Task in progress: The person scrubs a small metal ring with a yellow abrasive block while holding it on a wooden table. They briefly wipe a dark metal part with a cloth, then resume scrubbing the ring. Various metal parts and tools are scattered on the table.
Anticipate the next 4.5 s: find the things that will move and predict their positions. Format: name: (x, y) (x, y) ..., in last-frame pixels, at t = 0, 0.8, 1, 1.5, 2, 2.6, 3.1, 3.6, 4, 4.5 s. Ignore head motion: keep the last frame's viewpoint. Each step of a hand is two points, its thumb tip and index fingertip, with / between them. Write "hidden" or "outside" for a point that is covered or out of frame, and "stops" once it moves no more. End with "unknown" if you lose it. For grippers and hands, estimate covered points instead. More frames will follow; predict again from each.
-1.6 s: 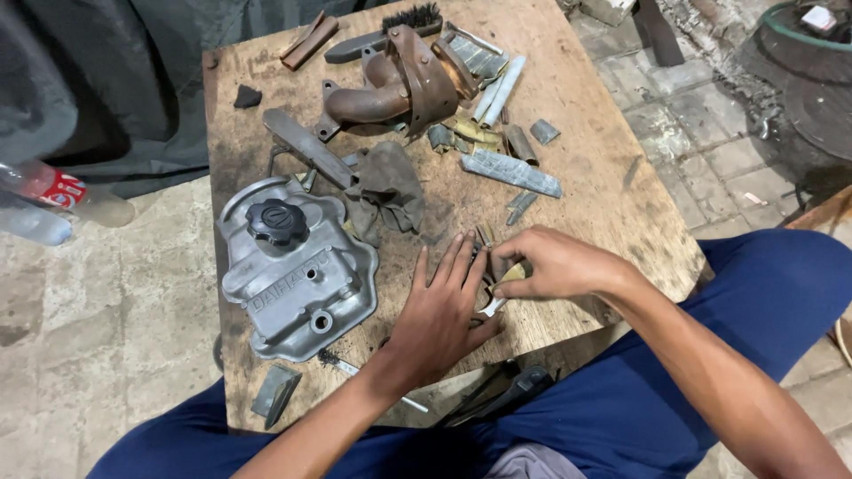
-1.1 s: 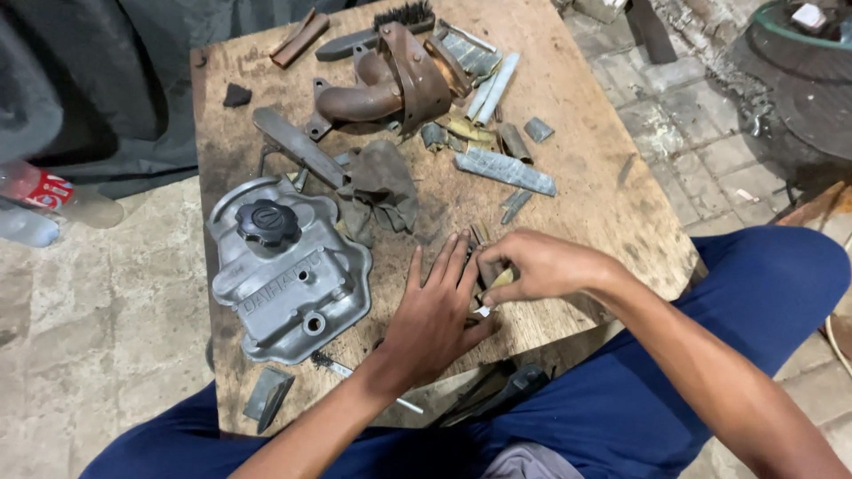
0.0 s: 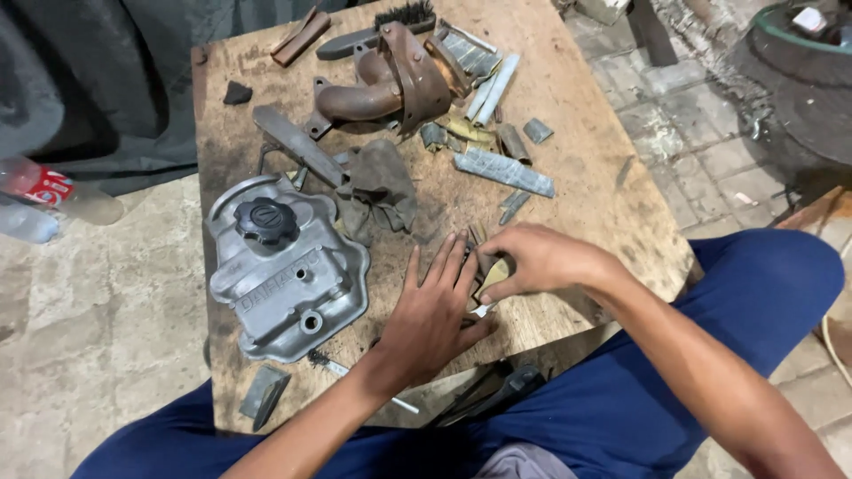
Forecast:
right hand: (485, 301)/(484, 277) (491, 287)/(478, 265) (486, 298)/(471, 269) (491, 288)/(468, 257) (486, 289)/(473, 268) (488, 290)/(471, 269) (487, 301)/(468, 258) (489, 293)/(463, 251) stops

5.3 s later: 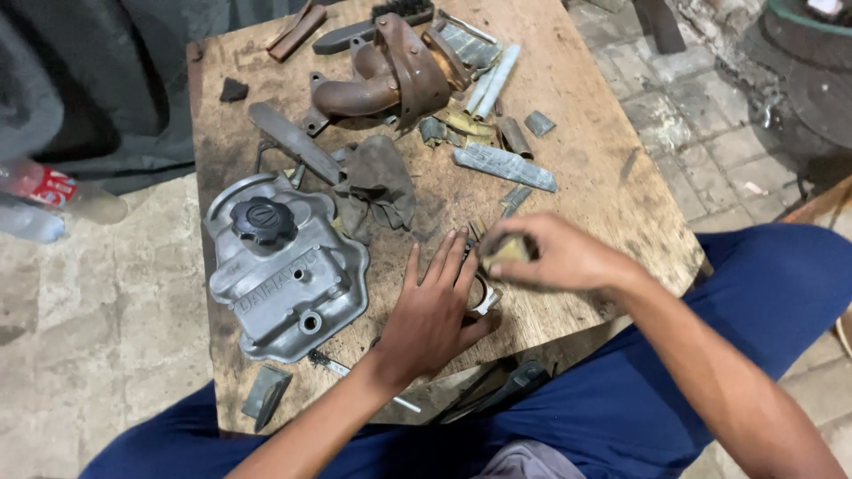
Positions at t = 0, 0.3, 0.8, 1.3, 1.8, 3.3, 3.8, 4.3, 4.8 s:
yellow abrasive block: (509, 251) (515, 254) (510, 272) (508, 275) (506, 272) (512, 273) (511, 263) (503, 276) (508, 276)
right hand: (496, 272)/(482, 258) (503, 270)/(496, 260) (502, 284)/(481, 255) (500, 289)/(494, 281) (497, 285)/(490, 278) (503, 286)/(505, 290) (491, 269)/(490, 276) (493, 291)/(490, 289) (501, 287)/(489, 288)

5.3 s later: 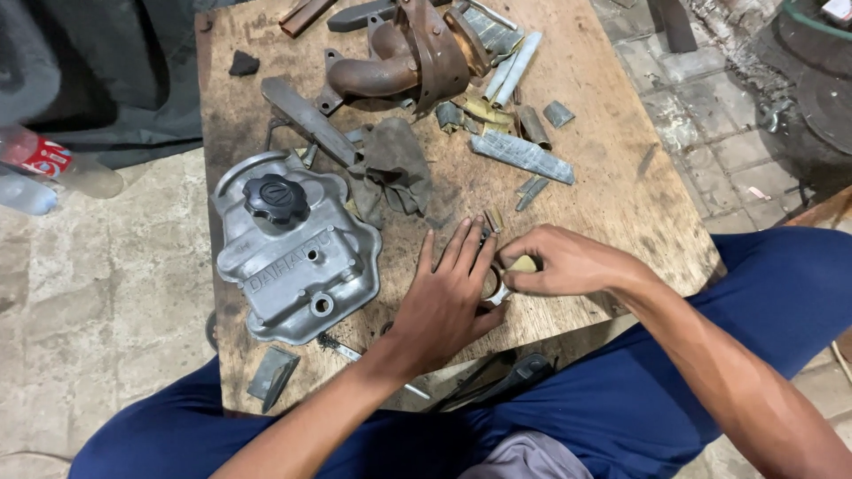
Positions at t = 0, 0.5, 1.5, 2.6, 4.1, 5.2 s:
yellow abrasive block: (523, 265) (525, 260) (523, 262) (582, 204) (519, 268) (513, 261)
left hand: (502, 301)/(491, 238) (505, 301)/(491, 237) (508, 303)/(492, 237) (527, 309)/(498, 235) (501, 304)/(490, 240) (500, 302)/(490, 238)
right hand: (515, 283)/(503, 279) (517, 278)/(505, 283) (510, 278)/(499, 272) (573, 231)/(567, 237) (516, 283)/(501, 273) (504, 281)/(508, 259)

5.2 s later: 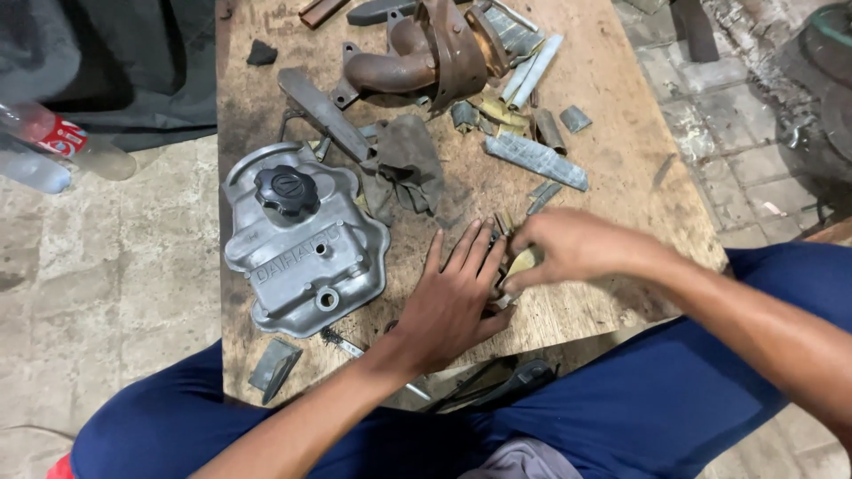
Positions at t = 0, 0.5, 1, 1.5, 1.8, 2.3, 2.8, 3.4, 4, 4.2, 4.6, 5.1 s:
yellow abrasive block: (522, 263) (544, 209) (526, 260) (533, 273) (531, 269) (523, 258) (533, 268) (525, 261) (521, 258) stops
right hand: (512, 283)/(517, 261) (529, 230)/(536, 238) (522, 278)/(506, 258) (523, 290)/(521, 291) (520, 286)/(511, 283) (515, 271)/(506, 272) (522, 290)/(512, 294) (517, 275)/(509, 279) (511, 274)/(499, 272) (513, 275)/(508, 278) (511, 271)/(503, 268) (511, 270)/(499, 269)

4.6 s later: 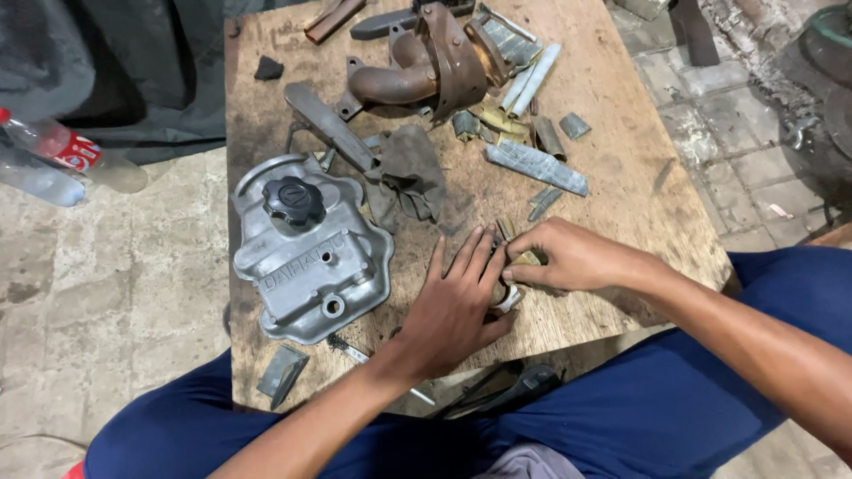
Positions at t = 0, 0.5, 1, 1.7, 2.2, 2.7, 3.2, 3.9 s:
yellow abrasive block: (526, 259) (525, 256) (530, 270) (527, 261) (527, 255) (533, 263) (534, 268) (544, 240)
left hand: (510, 311)/(502, 246) (510, 311)/(500, 247) (514, 311)/(505, 246) (522, 313)/(506, 247) (523, 310)/(504, 246) (521, 311)/(507, 245) (523, 310)/(506, 245) (528, 310)/(511, 243)
right hand: (513, 273)/(506, 270) (513, 273)/(501, 272) (523, 284)/(510, 284) (518, 274)/(509, 276) (514, 273)/(505, 271) (523, 282)/(518, 285) (525, 288)/(519, 295) (527, 259)/(521, 263)

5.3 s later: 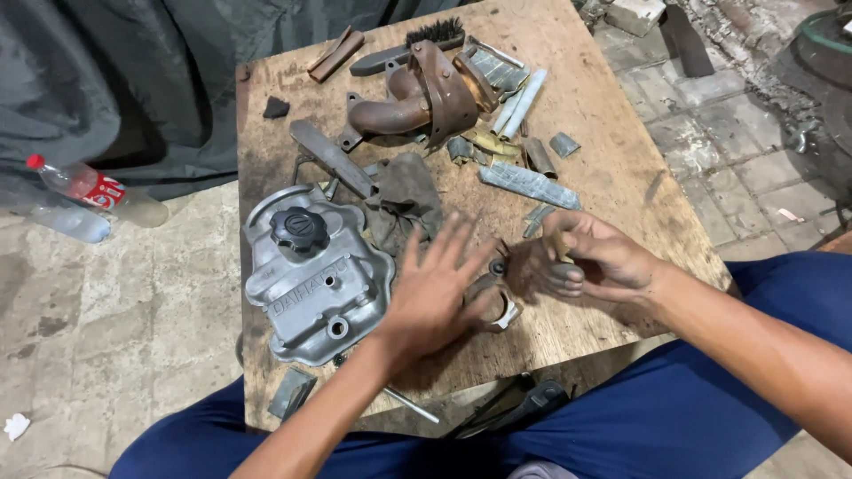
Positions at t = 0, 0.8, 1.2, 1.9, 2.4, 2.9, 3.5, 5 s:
yellow abrasive block: (560, 246) (520, 230) (501, 231) (533, 205) (516, 227) (532, 220) (485, 239) (541, 231)
gray-brown cloth: (403, 197) (436, 169) (473, 237) (473, 235) (472, 250) (477, 250) (442, 234) (483, 260)
left hand: (499, 289)/(493, 237) (439, 199)/(432, 205) (449, 223)/(455, 232) (433, 215)/(440, 215) (429, 206)/(444, 204) (422, 224)/(424, 211) (391, 212)/(413, 199) (438, 237)/(448, 220)
right hand: (562, 236)/(547, 252) (507, 229)/(503, 231) (489, 236)/(491, 232) (515, 207)/(523, 204) (496, 232)/(502, 222) (523, 211)/(520, 202) (504, 248)/(496, 244) (512, 238)/(523, 232)

